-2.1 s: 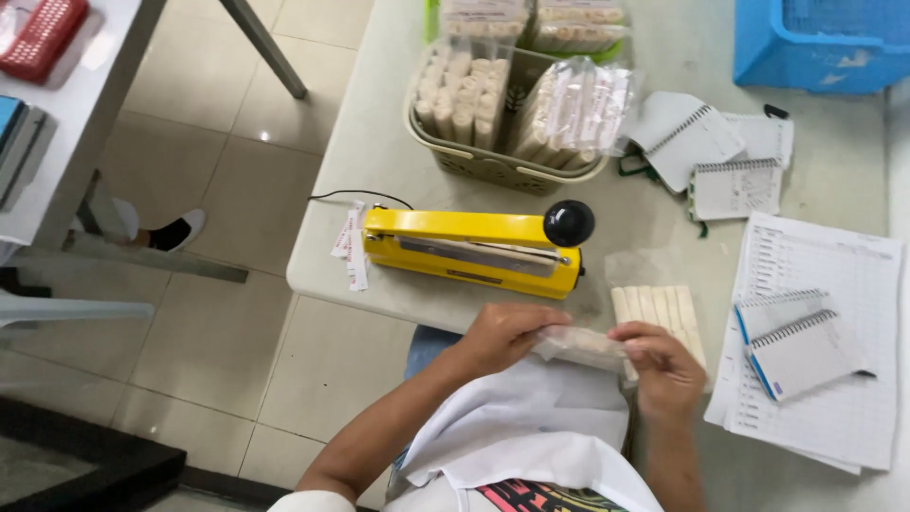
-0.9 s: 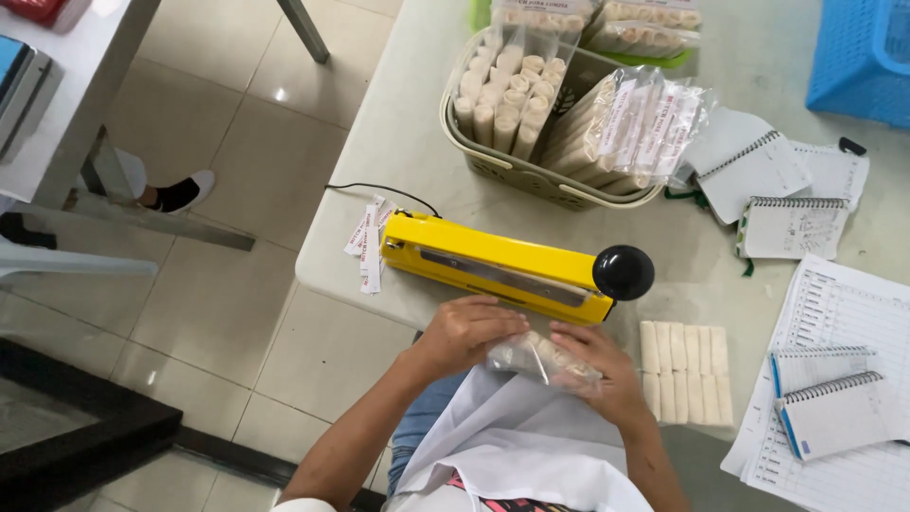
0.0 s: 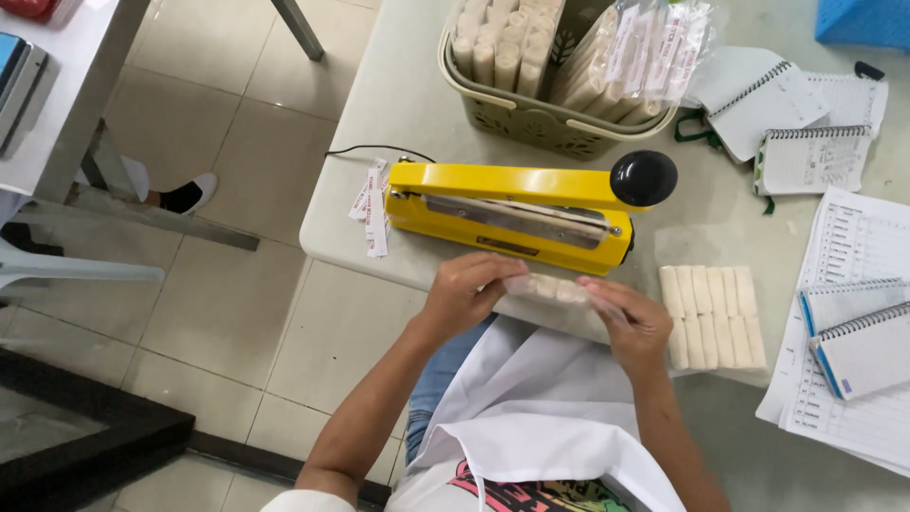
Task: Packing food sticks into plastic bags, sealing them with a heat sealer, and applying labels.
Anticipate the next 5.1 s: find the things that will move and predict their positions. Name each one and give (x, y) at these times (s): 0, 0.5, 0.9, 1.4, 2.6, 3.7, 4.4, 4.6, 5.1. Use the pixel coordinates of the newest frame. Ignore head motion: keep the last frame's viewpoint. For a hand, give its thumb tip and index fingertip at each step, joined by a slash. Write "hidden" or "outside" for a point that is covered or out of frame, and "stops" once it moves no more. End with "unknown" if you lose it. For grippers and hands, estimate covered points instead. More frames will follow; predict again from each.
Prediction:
clear bag of food sticks: (550, 294) (548, 281) (557, 313) (515, 273) (506, 261) (522, 301) (554, 286) stops
left hand: (516, 279)/(528, 272) (501, 249)/(511, 253) (541, 327)/(547, 294) (499, 280)/(501, 253) (492, 263)/(496, 240) (497, 328)/(507, 287) (395, 246)/(372, 242) (382, 239)/(369, 243) (360, 238)/(361, 233)
right hand: (585, 301)/(586, 289) (586, 274)/(587, 270) (618, 260)/(617, 271) (594, 194)/(609, 200) (622, 177)/(623, 205) (591, 287)/(578, 281) (593, 295)/(594, 291) (591, 297)/(591, 291) (599, 292)/(598, 288)

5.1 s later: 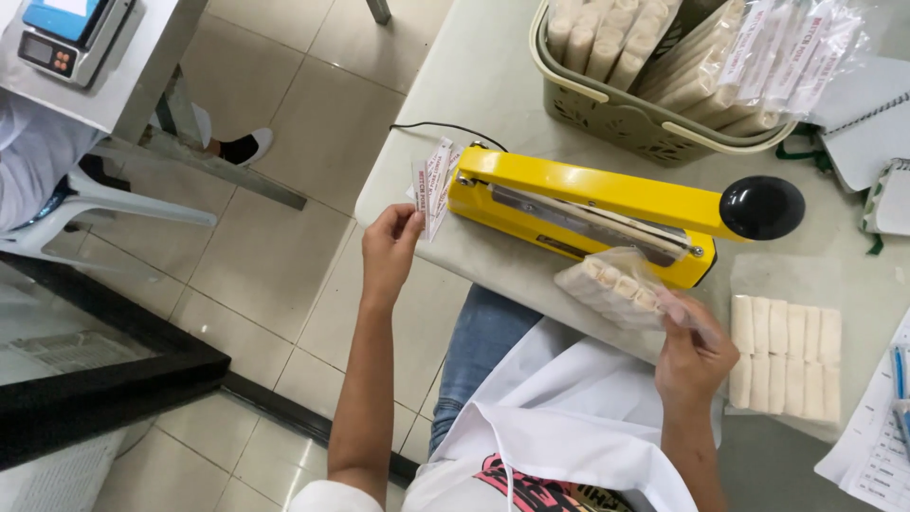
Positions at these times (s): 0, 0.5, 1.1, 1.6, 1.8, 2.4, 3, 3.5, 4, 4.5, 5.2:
clear bag of food sticks: (617, 290) (620, 291) (655, 300) (667, 306) (677, 315) (663, 313) (653, 307) (652, 306) (654, 306) (646, 302) (583, 294)
white printed label strip: (422, 193) (546, 270) (663, 288) (711, 309) hidden hidden hidden hidden hidden (659, 292) (613, 226)
left hand: (420, 215)/(421, 210) (590, 278)/(579, 265) (676, 303)/(687, 284) (686, 286)/(690, 290) (680, 310)/(678, 302) (647, 294)/(663, 297) (634, 288)/(647, 293) (625, 284)/(635, 290) (634, 283)/(646, 288) (628, 322)/(635, 294) (588, 254)/(574, 219)
right hand: (670, 308)/(668, 304) (659, 308)/(665, 295) (658, 307)/(665, 292) (682, 317)/(659, 294) (730, 326)/(657, 296) (706, 327)/(664, 288) (709, 313)/(665, 294) (714, 311)/(673, 296) (718, 310)/(675, 297) (737, 290)/(692, 289) (638, 264)/(634, 253)

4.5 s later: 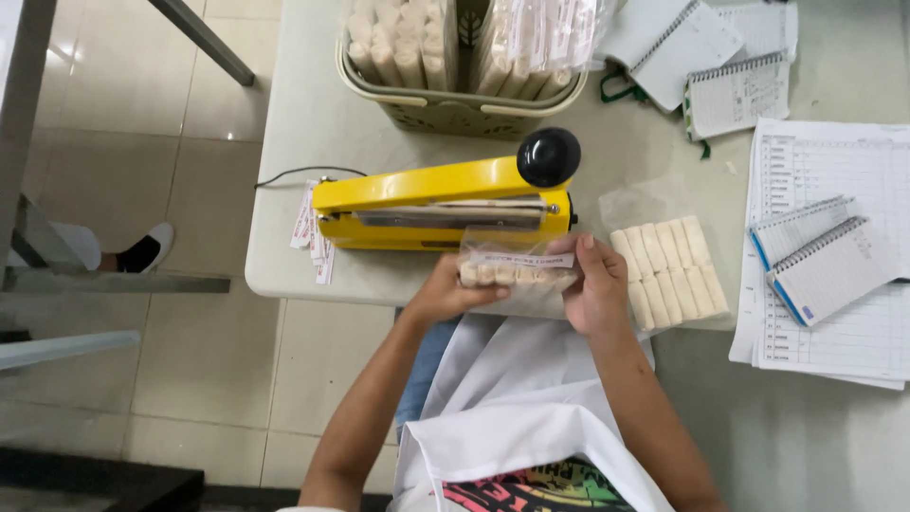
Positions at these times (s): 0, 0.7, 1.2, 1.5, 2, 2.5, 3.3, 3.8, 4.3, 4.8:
clear bag of food sticks: (518, 273) (462, 286) (458, 289) (460, 283) (441, 283) (443, 284) (443, 281) (440, 324) (429, 161) outside
white printed label strip: (522, 260) (466, 216) (461, 215) (458, 215) (445, 217) (444, 220) (446, 218) (468, 279) hidden hidden
left hand: (509, 297)/(505, 270) (454, 248)/(440, 220) (451, 249)/(442, 226) (448, 250)/(438, 230) (427, 251)/(426, 232) (435, 250)/(426, 232) (435, 248)/(427, 225) (433, 320)/(445, 275) (460, 124)/(452, 42) (339, 37)/outside
right hand: (584, 234)/(552, 246) (498, 242)/(492, 234) (439, 222)/(423, 215) (464, 196)/(444, 169) (469, 131)/(508, 156) (524, 149)/(540, 189) (525, 158)/(537, 184) (475, 165)/(487, 158) (534, 45)/(569, 82) outside

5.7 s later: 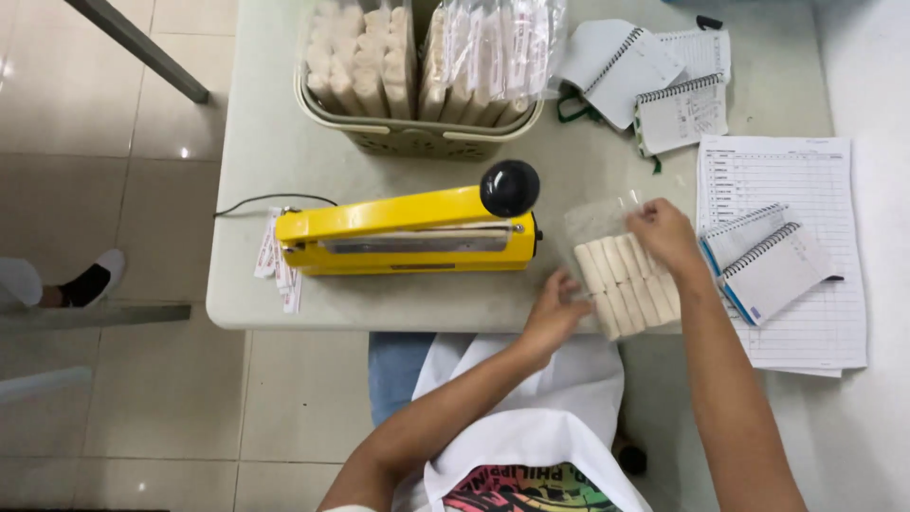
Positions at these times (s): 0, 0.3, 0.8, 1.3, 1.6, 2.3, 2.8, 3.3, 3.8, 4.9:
clear bag of food sticks: (626, 279) (637, 292) (549, 321) (504, 315) (511, 319) (506, 326) (513, 334) (425, 283) (427, 287) (432, 289)
left hand: (588, 302)/(562, 275) (611, 279)/(570, 260) (511, 313)/(524, 306) (483, 324)/(484, 301) (471, 320)/(479, 307) (472, 312)/(481, 310) (491, 385)/(491, 304) (413, 313)/(391, 259) (410, 308)/(387, 256) (413, 309)/(402, 269)
right hand: (626, 219)/(640, 219) (650, 238)/(653, 234) (618, 313)/(615, 316) (545, 312)/(538, 305) (569, 315)/(554, 297) (532, 315)/(520, 309) (560, 294)/(552, 294) (480, 199)/(484, 195) (459, 140)/(483, 168) (521, 170)/(516, 202)

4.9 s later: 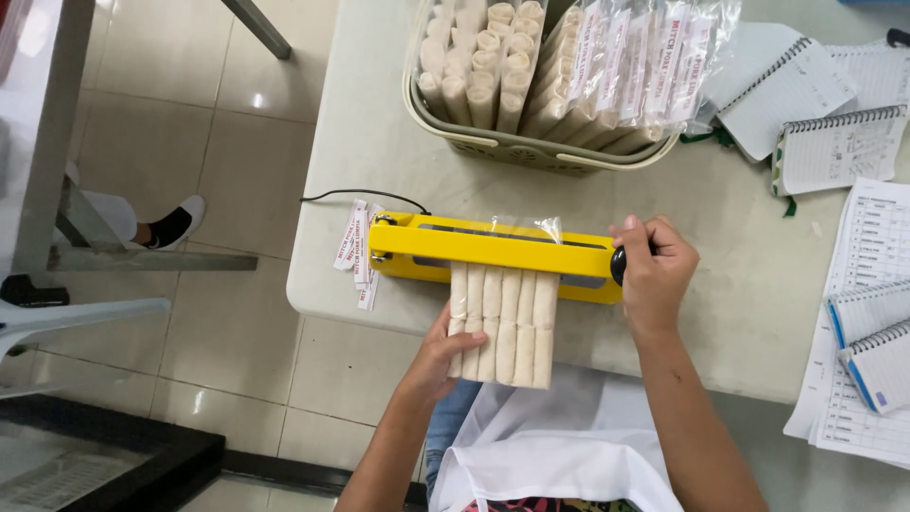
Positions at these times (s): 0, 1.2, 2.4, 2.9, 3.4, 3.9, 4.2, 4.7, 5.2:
clear bag of food sticks: (503, 316) (531, 364) (537, 351) (535, 350) (539, 345) (593, 370) (585, 367) (571, 366) (571, 367)
white printed label strip: hidden hidden (336, 248) (343, 258) (481, 366) (524, 367) (548, 368) (587, 369) (587, 371)
left hand: (484, 338)/(474, 287) (415, 312)/(419, 304) (336, 257)/(329, 249) (334, 262)/(332, 256) (463, 355)/(473, 347) (588, 373)/(590, 375) (573, 384)/(589, 365) (543, 363)/(545, 371) (534, 366)/(546, 369)
right hand: (632, 216)/(620, 249) (577, 382)/(563, 375) (580, 355)/(569, 351) (580, 354)/(568, 347) (606, 361)/(575, 343) (611, 367)/(577, 337) (618, 361)/(581, 334) (624, 356)/(583, 343) (634, 355)/(590, 348)

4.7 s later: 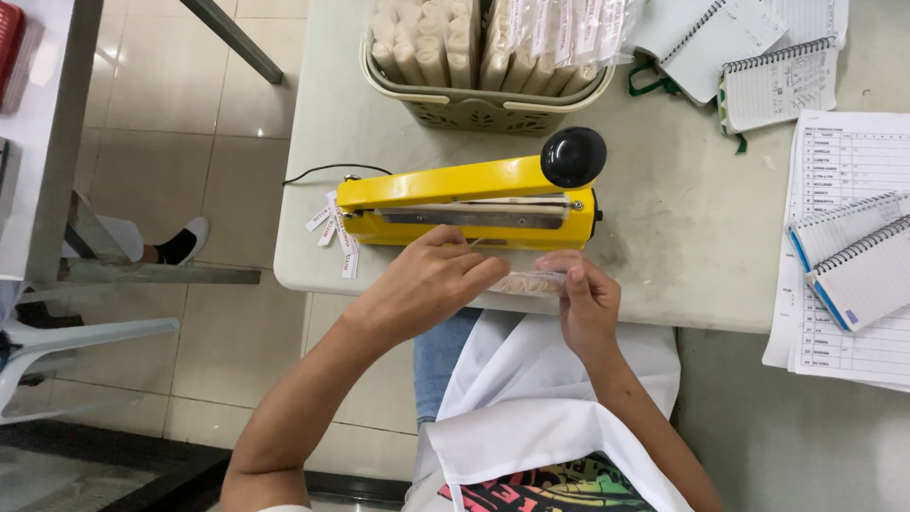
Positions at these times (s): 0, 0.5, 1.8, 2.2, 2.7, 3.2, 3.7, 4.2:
clear bag of food sticks: (526, 282) (525, 281) (497, 283) (487, 291) (485, 283) (466, 283) stops
white printed label strip: (535, 274) (534, 274) (505, 214) (512, 213) (478, 214) (468, 213) (467, 215) (470, 224)
left hand: (495, 274)/(496, 280) (486, 276)/(496, 277) (472, 240)/(465, 219) (458, 235)/(459, 218) (455, 243)/(450, 226) (433, 243)/(438, 229) stops
right hand: (577, 271)/(542, 269) (585, 268)/(548, 271) (548, 195)/(560, 212) (455, 275)/(437, 229) (479, 192)/(457, 175) (487, 148)/(538, 160) (552, 150)/(562, 181) (560, 149)/(562, 182)

